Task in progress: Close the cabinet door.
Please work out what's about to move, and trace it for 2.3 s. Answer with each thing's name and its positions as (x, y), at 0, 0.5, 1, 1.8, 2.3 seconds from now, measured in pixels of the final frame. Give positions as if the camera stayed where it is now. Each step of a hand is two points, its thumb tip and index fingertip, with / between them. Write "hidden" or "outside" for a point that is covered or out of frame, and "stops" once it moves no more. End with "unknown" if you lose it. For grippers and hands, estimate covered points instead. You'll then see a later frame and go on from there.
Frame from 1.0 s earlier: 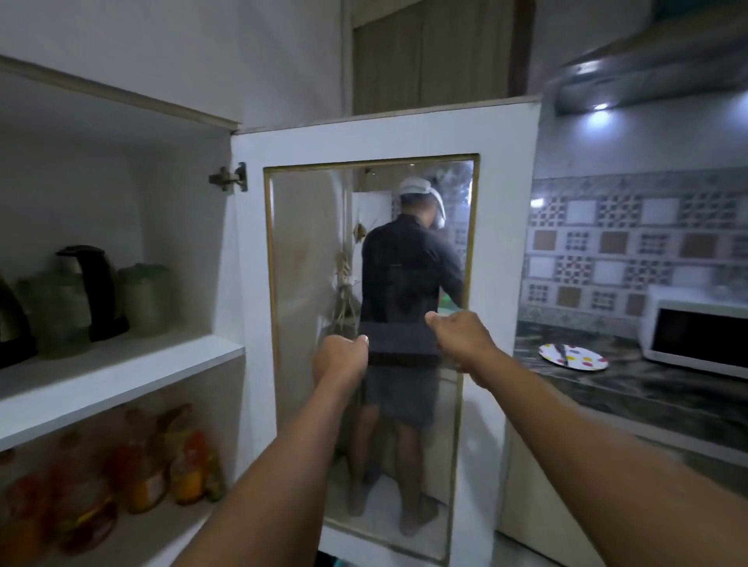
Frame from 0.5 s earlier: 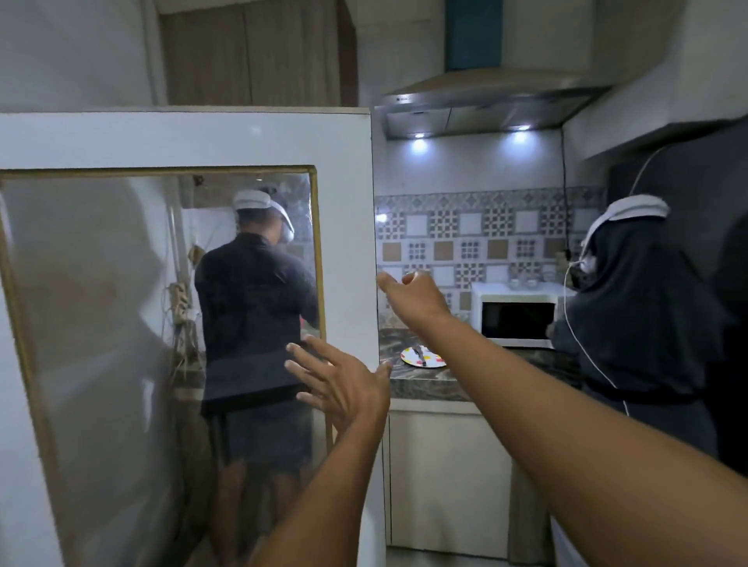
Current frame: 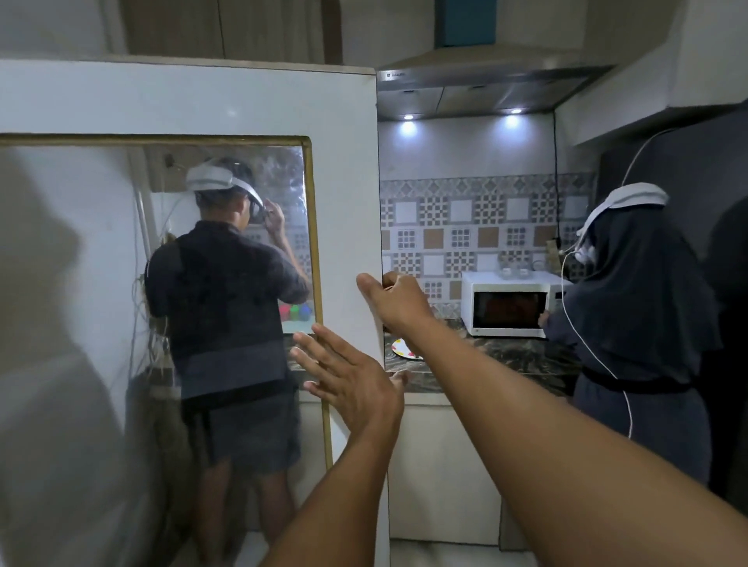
wood-framed glass cabinet door: (164, 397) (172, 495) outside outside outside
left hand: (410, 363)/(311, 331) (389, 422)/(288, 385) unknown
right hand: (359, 273)/(374, 296) (354, 308)/(365, 324) unknown

